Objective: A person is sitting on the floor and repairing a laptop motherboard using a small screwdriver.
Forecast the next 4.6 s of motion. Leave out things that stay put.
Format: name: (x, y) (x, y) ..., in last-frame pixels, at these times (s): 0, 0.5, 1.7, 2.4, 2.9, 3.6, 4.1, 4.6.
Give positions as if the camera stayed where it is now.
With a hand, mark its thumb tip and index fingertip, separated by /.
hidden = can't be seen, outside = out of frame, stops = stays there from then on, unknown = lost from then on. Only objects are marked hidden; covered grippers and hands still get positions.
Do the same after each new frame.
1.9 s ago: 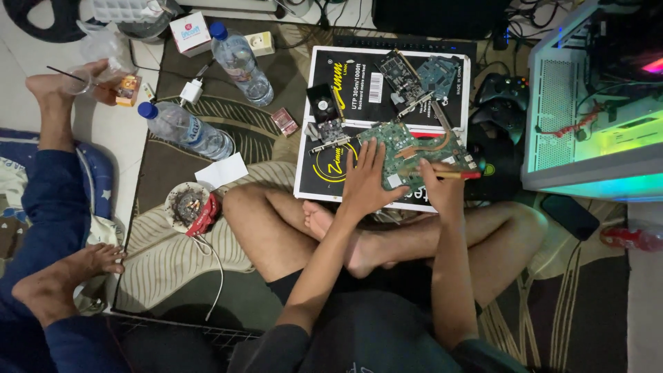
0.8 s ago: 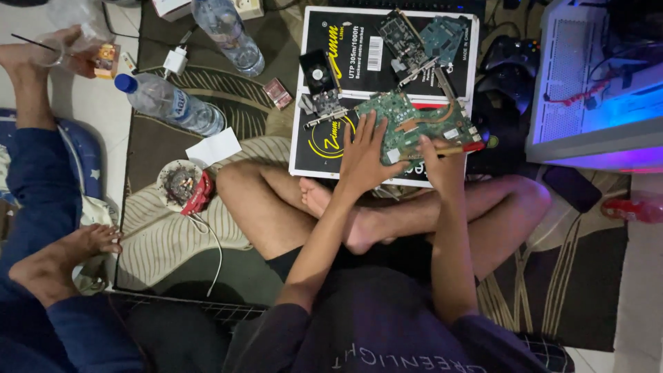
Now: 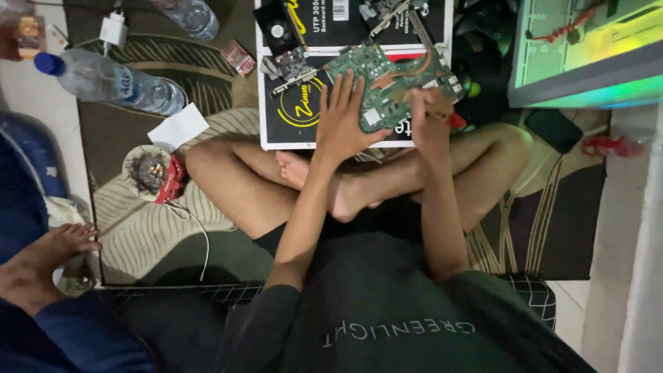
small wooden brush with red-tipped handle: (435, 111) (450, 110) (440, 113) (419, 116) (435, 127) (437, 128) (428, 133) (446, 128)
left hand: (392, 134)/(361, 79) (390, 135)/(360, 80) (390, 136)/(371, 84) (393, 134)/(372, 86) (386, 118)/(367, 86) (386, 118)/(387, 100) (396, 132)/(391, 97) (397, 129)/(388, 97)
right hand: (413, 84)/(413, 111) (428, 91)/(418, 99) (424, 94)/(423, 84) (396, 105)/(399, 92) (416, 106)/(411, 104) (415, 102)/(409, 108) (405, 111)/(402, 118) (422, 94)/(427, 106)

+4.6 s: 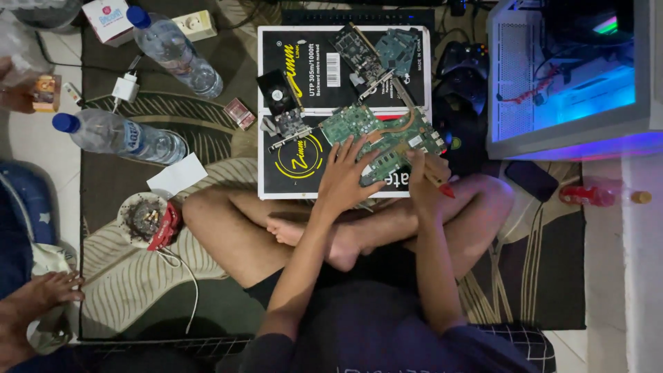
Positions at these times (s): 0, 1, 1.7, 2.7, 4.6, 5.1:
small wooden brush with red-tipped handle: (432, 177) (412, 183) (429, 179) (409, 186) (420, 178) (429, 178)
right hand: (409, 147)/(413, 157) (379, 167)/(400, 163) (413, 154)/(414, 175) (387, 168)/(393, 158) (397, 154)/(399, 158) (403, 161)/(402, 161)

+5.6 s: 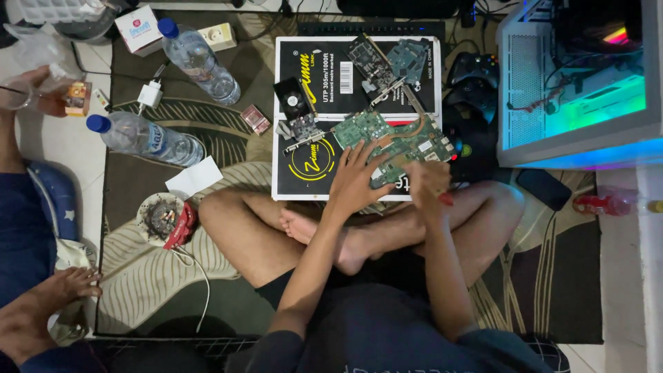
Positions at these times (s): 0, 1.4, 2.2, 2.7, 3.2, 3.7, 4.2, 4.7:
small wooden brush with red-tipped handle: (432, 183) (421, 187) (429, 181) (436, 184) (416, 193) (428, 185) (433, 184) (414, 190)
right hand: (406, 158)/(414, 160) (405, 166)/(402, 173) (414, 156)/(408, 163) (418, 162)/(414, 173) (397, 171)/(397, 175) (408, 165)/(406, 164) (414, 168)/(407, 167) (400, 165)/(396, 171)

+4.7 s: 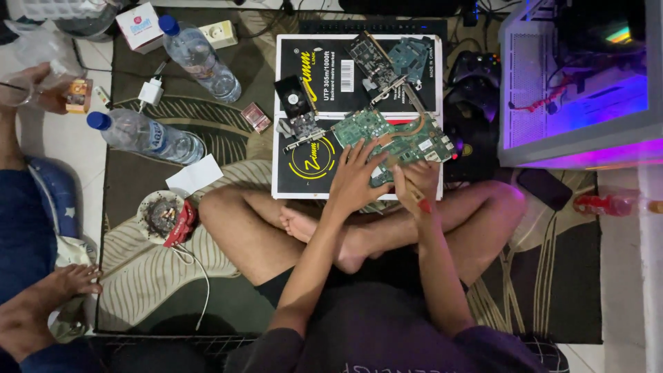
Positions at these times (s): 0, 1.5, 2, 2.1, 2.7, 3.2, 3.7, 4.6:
small wooden brush with red-tipped handle: (413, 189) (420, 185) (433, 184) (423, 188) stops
right hand: (400, 163)/(396, 170) (402, 160)/(403, 173) (409, 162)/(414, 163) (403, 164)/(409, 161) (407, 159)/(403, 168) (406, 161)/(400, 172) stops

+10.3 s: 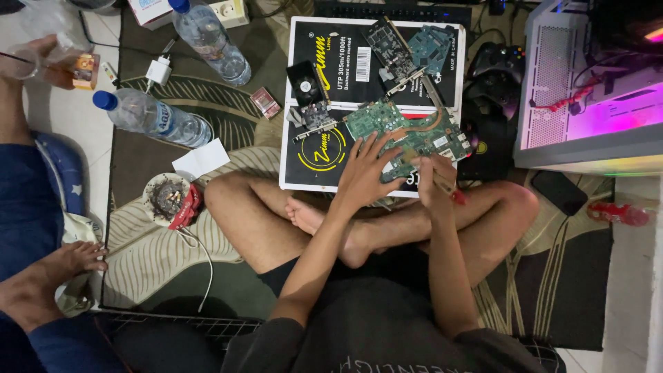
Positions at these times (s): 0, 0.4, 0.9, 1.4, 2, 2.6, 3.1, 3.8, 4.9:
small wooden brush with red-tipped handle: (440, 181) (438, 182) (440, 182) (437, 180) (439, 178) (426, 175) stops
right hand: (423, 158)/(411, 165) (420, 158)/(411, 167) (424, 158)/(410, 165) (422, 157)/(410, 158) (423, 157)/(407, 166) (403, 154)/(397, 158) (413, 152)/(406, 154) (408, 157)/(402, 156) (408, 157)/(400, 158)

